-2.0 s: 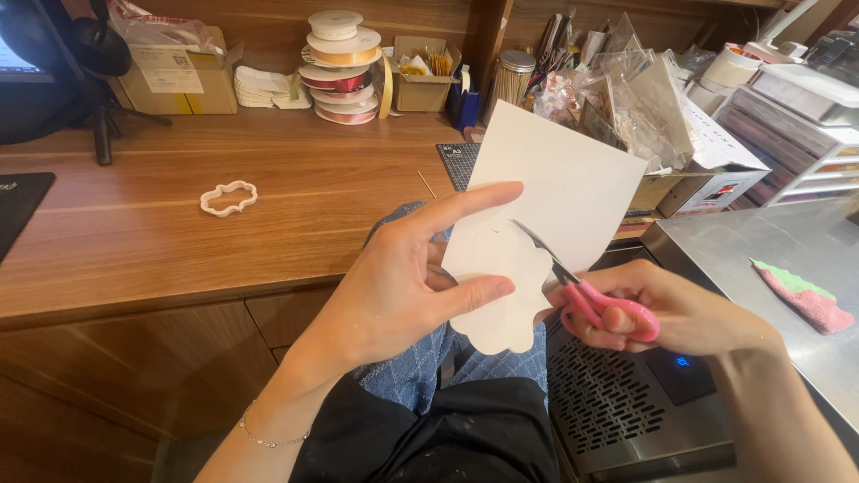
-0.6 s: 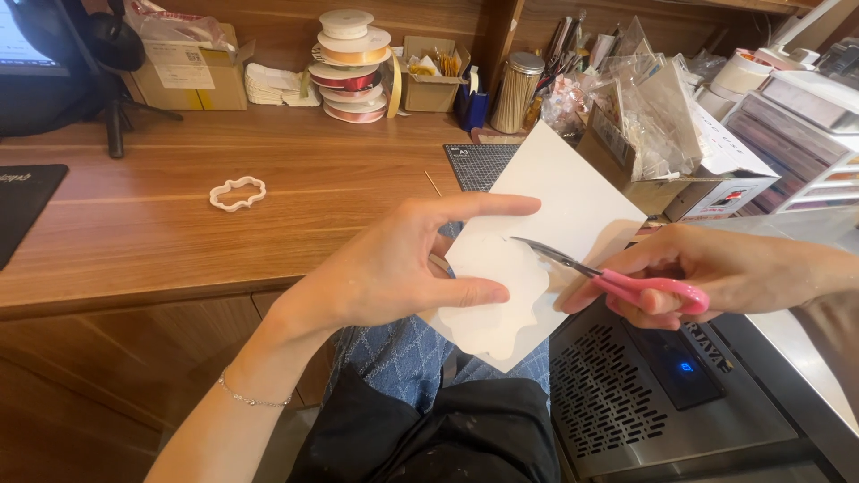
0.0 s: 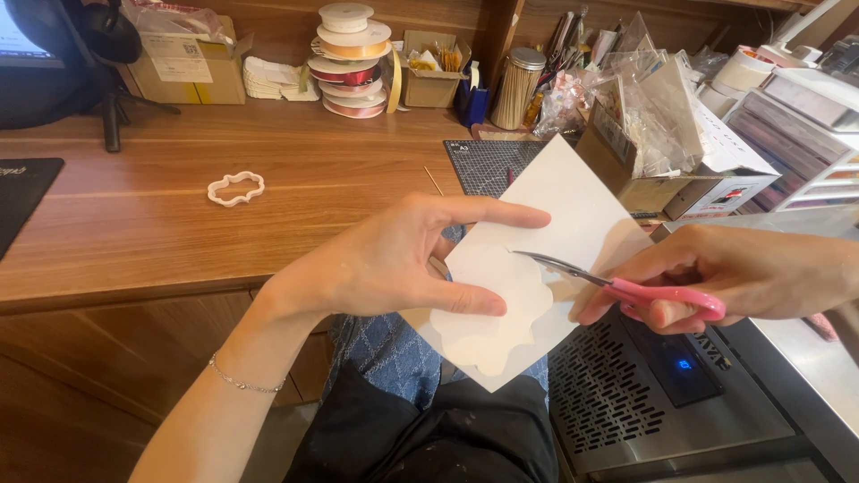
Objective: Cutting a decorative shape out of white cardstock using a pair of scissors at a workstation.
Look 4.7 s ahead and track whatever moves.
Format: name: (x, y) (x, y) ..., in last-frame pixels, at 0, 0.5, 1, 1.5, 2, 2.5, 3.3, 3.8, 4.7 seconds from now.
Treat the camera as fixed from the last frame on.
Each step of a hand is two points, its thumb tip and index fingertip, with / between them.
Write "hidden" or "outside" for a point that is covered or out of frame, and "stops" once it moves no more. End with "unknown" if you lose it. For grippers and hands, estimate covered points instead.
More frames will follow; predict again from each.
pink-handled scissors: (625, 288) (623, 290) (623, 297) (606, 282) (593, 299) (588, 311) (598, 312) (604, 306) (617, 293)
white cardstock sheet: (540, 252) (527, 262) (522, 273) (526, 244) (560, 206) (549, 223) (551, 227) (547, 243) (545, 261)
white scalloped cardstock cutout: (491, 309) (479, 310) (479, 317) (484, 255) (515, 274) (507, 299) (511, 304) (509, 314) (506, 329)
left hand: (503, 311)/(549, 225) (493, 311)/(544, 235) (491, 322)/(545, 243) (488, 221)/(508, 170) (514, 269)/(538, 194) (515, 297)/(545, 208) (517, 309)/(547, 187) (516, 315)/(556, 199) (513, 332)/(566, 207)
right hand: (641, 317)/(579, 328) (632, 319)/(578, 327) (628, 325)/(590, 343) (671, 308)/(545, 326) (628, 288)/(559, 359) (614, 315)/(591, 348) (621, 324)/(605, 355) (607, 326)/(626, 350) (664, 323)/(574, 329)

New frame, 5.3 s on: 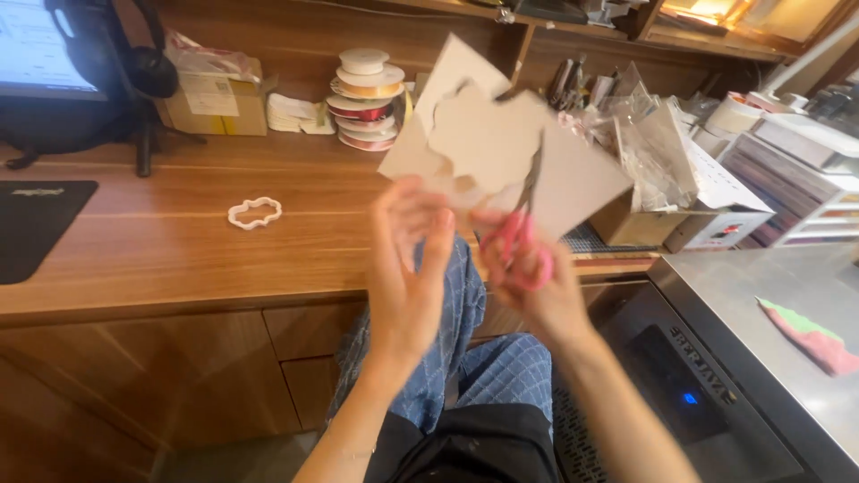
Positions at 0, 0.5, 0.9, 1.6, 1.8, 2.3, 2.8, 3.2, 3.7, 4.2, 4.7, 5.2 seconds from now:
pink-handled scissors: (521, 233) (495, 298) (507, 307) (503, 311) (502, 315) (506, 322) (506, 325) (504, 325) (499, 353) (495, 345) (470, 335) (526, 329)
white cardstock sheet: (507, 145) (488, 232) (488, 243) (475, 241) (464, 241) (467, 234) (465, 235) (465, 234) (437, 233) (404, 237) (392, 221) (398, 248)
white scalloped cardstock cutout: (483, 137) (459, 218) (469, 236) (463, 237) (461, 238) (466, 236) (464, 236) (462, 235) (429, 203) (392, 216) (410, 229) (397, 228)
left hand: (453, 219)/(415, 177) (478, 225)/(464, 240) (487, 250)/(468, 268) (482, 251)/(458, 261) (487, 254)/(455, 269) (489, 250)/(459, 271) (486, 250)/(443, 273) (485, 251)/(441, 272) (448, 220)/(444, 213) (411, 221)/(391, 189) (429, 235)/(405, 226) (413, 227)/(396, 224)
right hand: (527, 233)/(477, 239) (524, 317)/(452, 289) (526, 333)/(464, 308) (509, 333)/(463, 309) (508, 342)/(461, 311) (503, 334)/(465, 321) (512, 343)/(479, 354) (512, 343)/(486, 360) (497, 360)/(454, 359) (475, 352)/(474, 321) (454, 335)/(453, 320) (499, 320)/(500, 310)

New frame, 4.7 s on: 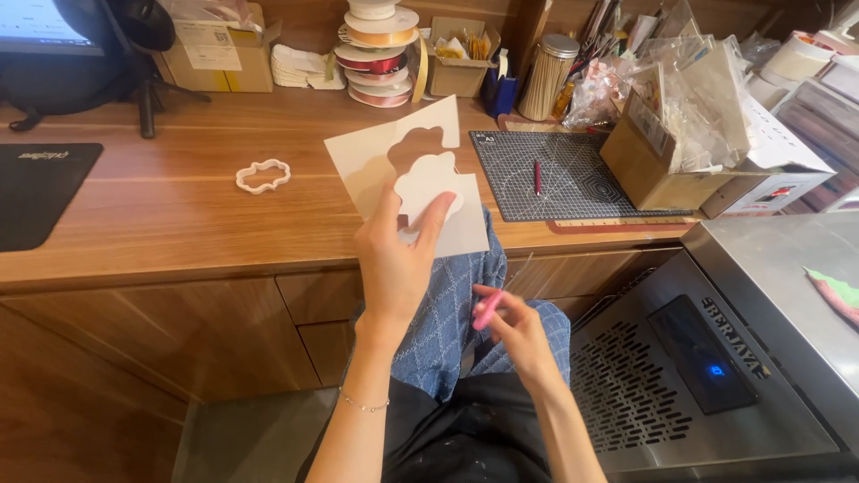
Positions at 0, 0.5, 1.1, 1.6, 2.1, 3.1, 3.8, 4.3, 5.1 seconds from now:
pink-handled scissors: (491, 305) (553, 299) (509, 275) (474, 265) (485, 337) (490, 291) (501, 291) (511, 293) (526, 295)
white cardstock sheet: (409, 181) (419, 211) (409, 204) (383, 202) (401, 192) (451, 194) (462, 195) (470, 198) (483, 205)
white scalloped cardstock cutout: (429, 190) (415, 189) (399, 186) (346, 183) (392, 190) (449, 221) (464, 218) (473, 220) (487, 226)
left hand: (452, 197)/(424, 187) (433, 188)/(414, 185) (420, 182)/(401, 183) (366, 178)/(355, 179) (405, 198)/(377, 222) (464, 217)/(454, 191) (482, 218)/(464, 198) (484, 228)/(460, 222) (505, 220)/(492, 214)
right hand: (475, 305)/(474, 288) (523, 290)/(524, 279) (494, 275)/(506, 267) (483, 280)/(491, 243) (475, 361)/(428, 344) (488, 311)/(446, 298) (492, 309)/(463, 308) (504, 309)/(477, 310) (525, 308)/(490, 308)

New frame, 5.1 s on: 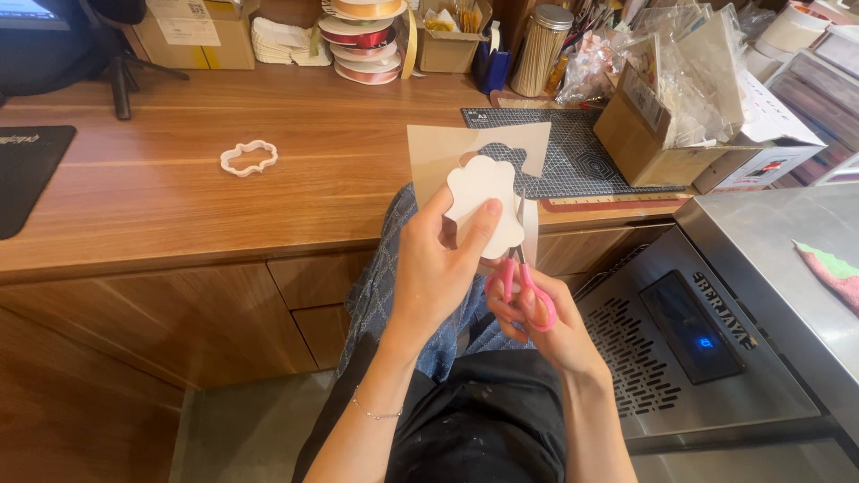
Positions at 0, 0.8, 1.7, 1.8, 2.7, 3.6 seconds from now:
pink-handled scissors: (522, 275) (524, 269) (468, 98) (454, 147) hidden (466, 123)
white cardstock sheet: (476, 185) (483, 196) (437, 195) stops
white scalloped cardstock cutout: (483, 205) (494, 213) (430, 40) (415, 51) (415, 93) (395, 111)
left hand: (502, 199)/(488, 193) (509, 207)/(497, 201) (433, 29)/(425, 36) (419, 48)/(408, 52) (387, 91)/(397, 80) (385, 88)/(383, 90)
right hand: (522, 289)/(487, 289) (523, 275)/(500, 294) (459, 79)/(454, 99) (446, 133)/(447, 147) (430, 100)/(430, 96) (406, 94)/(401, 102)

